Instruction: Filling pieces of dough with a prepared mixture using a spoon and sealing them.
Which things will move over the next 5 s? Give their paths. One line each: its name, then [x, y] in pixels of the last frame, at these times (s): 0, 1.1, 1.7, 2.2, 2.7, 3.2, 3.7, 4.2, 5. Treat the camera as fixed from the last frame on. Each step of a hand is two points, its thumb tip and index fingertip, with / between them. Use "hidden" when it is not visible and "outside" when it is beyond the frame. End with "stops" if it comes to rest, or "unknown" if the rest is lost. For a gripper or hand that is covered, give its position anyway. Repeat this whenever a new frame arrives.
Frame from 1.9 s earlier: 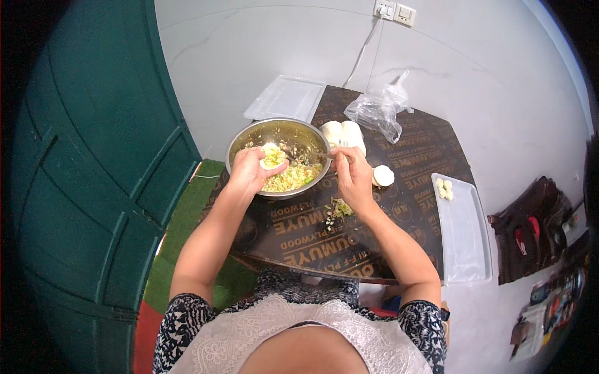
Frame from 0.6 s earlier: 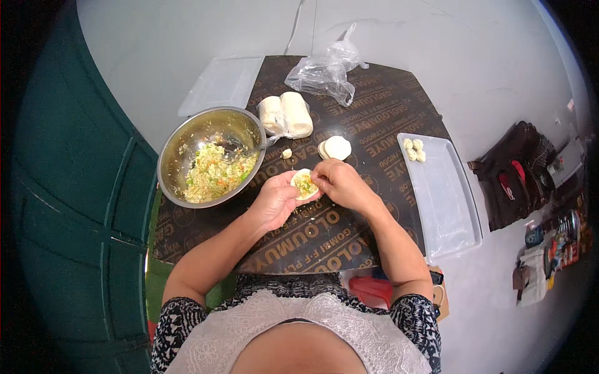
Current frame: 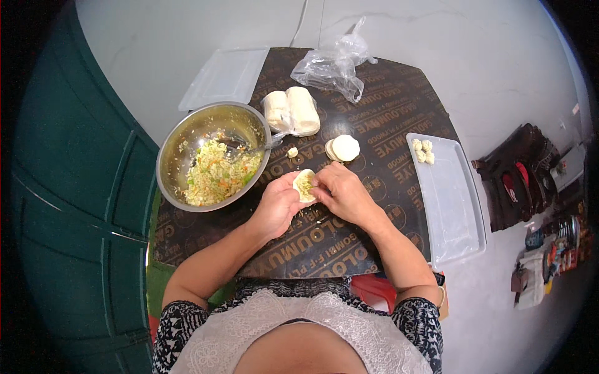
left hand: [301, 193]/[312, 175] [302, 193]/[319, 182] [310, 195]/[318, 179] [308, 197]/[320, 180] [298, 185]/[316, 178] [299, 178]/[313, 176] [299, 178]/[309, 177] [303, 182]/[306, 181] [301, 184]/[304, 184]
right hand: [315, 190]/[318, 184] [313, 190]/[311, 185] [322, 191]/[325, 188] [326, 185]/[327, 181] [315, 192]/[320, 185] [317, 184]/[317, 176] [317, 183]/[317, 191] [314, 190]/[318, 189] [311, 193]/[319, 189]

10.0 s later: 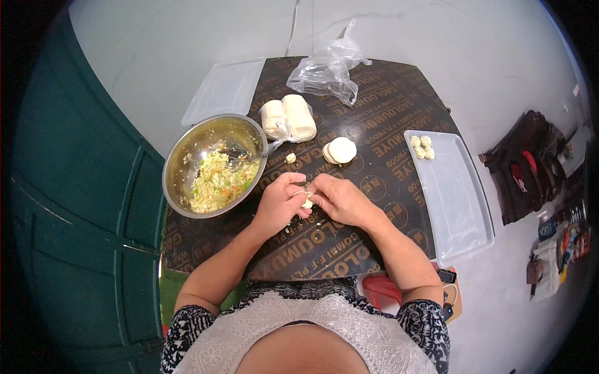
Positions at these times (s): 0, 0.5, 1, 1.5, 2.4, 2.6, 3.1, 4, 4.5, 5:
filled dough dumpling: [307, 200] [302, 194] [305, 199] [305, 203] [306, 203] [306, 198] [308, 202] [303, 195] [309, 187] [303, 194]
left hand: [301, 191]/[304, 182] [296, 185]/[300, 184] [300, 191]/[300, 182] [301, 193]/[300, 194] [300, 193]/[303, 190] [300, 192]/[302, 183] [302, 193]/[303, 189] [296, 183]/[306, 186] [297, 179]/[307, 176] [296, 182]/[308, 192]
right hand: [311, 198]/[316, 191] [309, 194]/[316, 192] [310, 197]/[316, 192] [309, 202]/[314, 197] [309, 200]/[314, 195] [310, 194]/[317, 190] [318, 197]/[315, 194] [313, 194]/[316, 191] [316, 187]/[320, 185] [311, 192]/[316, 188]

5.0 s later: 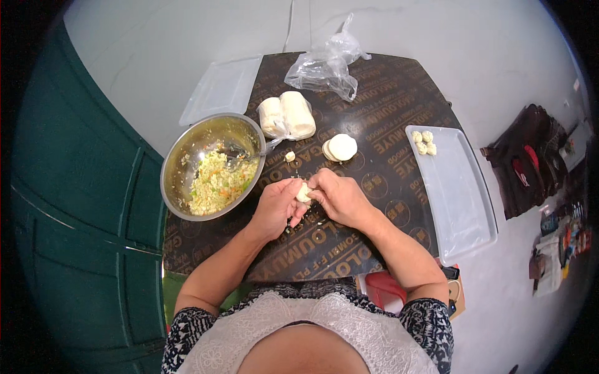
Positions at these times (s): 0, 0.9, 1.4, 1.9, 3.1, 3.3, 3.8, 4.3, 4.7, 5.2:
filled dough dumpling: [303, 193] [308, 193] [307, 200] [306, 199] [357, 201] [390, 196] [429, 170] [425, 156] [428, 160] [428, 160]
left hand: [296, 180]/[308, 190] [296, 181]/[307, 190] [300, 190]/[311, 198] [295, 182]/[305, 188] [292, 181]/[300, 173] [293, 183]/[297, 179] [304, 196]/[309, 194] [309, 199]/[313, 194] [311, 199]/[315, 186] [310, 195]/[312, 189]
right hand: [312, 191]/[317, 186] [313, 189]/[319, 185] [311, 199]/[313, 193] [303, 195]/[306, 185] [342, 196]/[352, 185] [373, 194]/[382, 175] [426, 169]/[430, 164] [423, 157]/[429, 153] [367, 143]/[370, 143] [347, 144]/[351, 142]

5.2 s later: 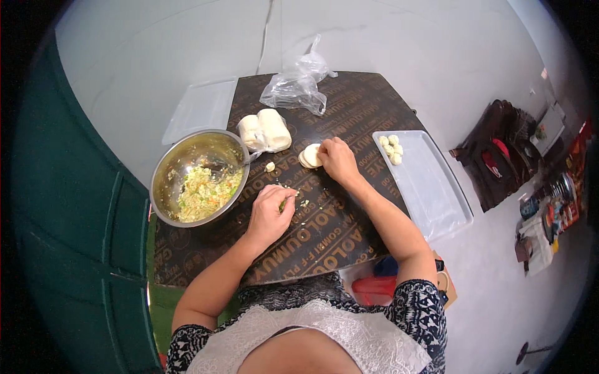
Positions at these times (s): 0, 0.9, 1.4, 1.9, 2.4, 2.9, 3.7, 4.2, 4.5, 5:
round dough wrapper: [314, 154] [295, 192] [287, 187] [294, 193] [292, 195] [293, 193] [294, 207] [178, 177] stops
metal spoon: [244, 162] [244, 162] [244, 162] [244, 162] [244, 162] [244, 162] [244, 162] [219, 151] [215, 145] [220, 157]
left hand: [291, 199]/[292, 194] [284, 190]/[286, 188] [281, 190]/[283, 186] [285, 193]/[285, 189] [292, 201]/[293, 193] [282, 192]/[285, 191] [297, 206]/[300, 202] [177, 176]/[179, 169] [171, 176]/[175, 171] [169, 176]/[172, 170]
right hand: [320, 153]/[324, 152] [294, 178]/[294, 185] [294, 185]/[295, 188] [299, 179]/[301, 183] [296, 185]/[298, 190] [296, 186]/[299, 191] [290, 175]/[286, 169] [222, 139]/[224, 137] [219, 127]/[219, 130] [224, 148]/[221, 153]

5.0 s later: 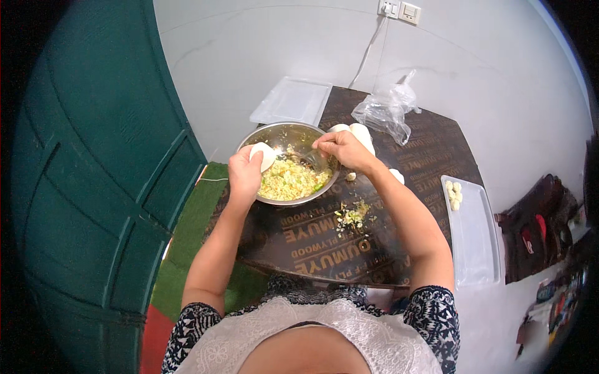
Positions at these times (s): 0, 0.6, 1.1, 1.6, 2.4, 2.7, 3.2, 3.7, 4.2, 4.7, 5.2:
round dough wrapper: [264, 156] [270, 161] [290, 157] [281, 160] [287, 161] [343, 186] [374, 204] [365, 210] stops
metal spoon: [310, 152] [331, 151] [315, 168] [330, 157] [329, 163] [340, 165] [331, 171] stops
left hand: [258, 152]/[262, 148] [262, 156]/[270, 149] [280, 149]/[285, 145] [275, 159]/[277, 148] [278, 159]/[283, 149] [331, 181]/[345, 172] [367, 203]/[378, 195] [361, 210]/[370, 202] [363, 213]/[374, 207] stops
right hand: [318, 146]/[313, 150] [354, 142]/[346, 143] [332, 177]/[326, 169] [351, 158]/[344, 152] [344, 155]/[336, 157] [351, 164]/[341, 169] [396, 199]/[395, 204] [375, 215]/[377, 215] [372, 214]/[377, 214] [379, 209]/[380, 206] [371, 214]/[375, 212]

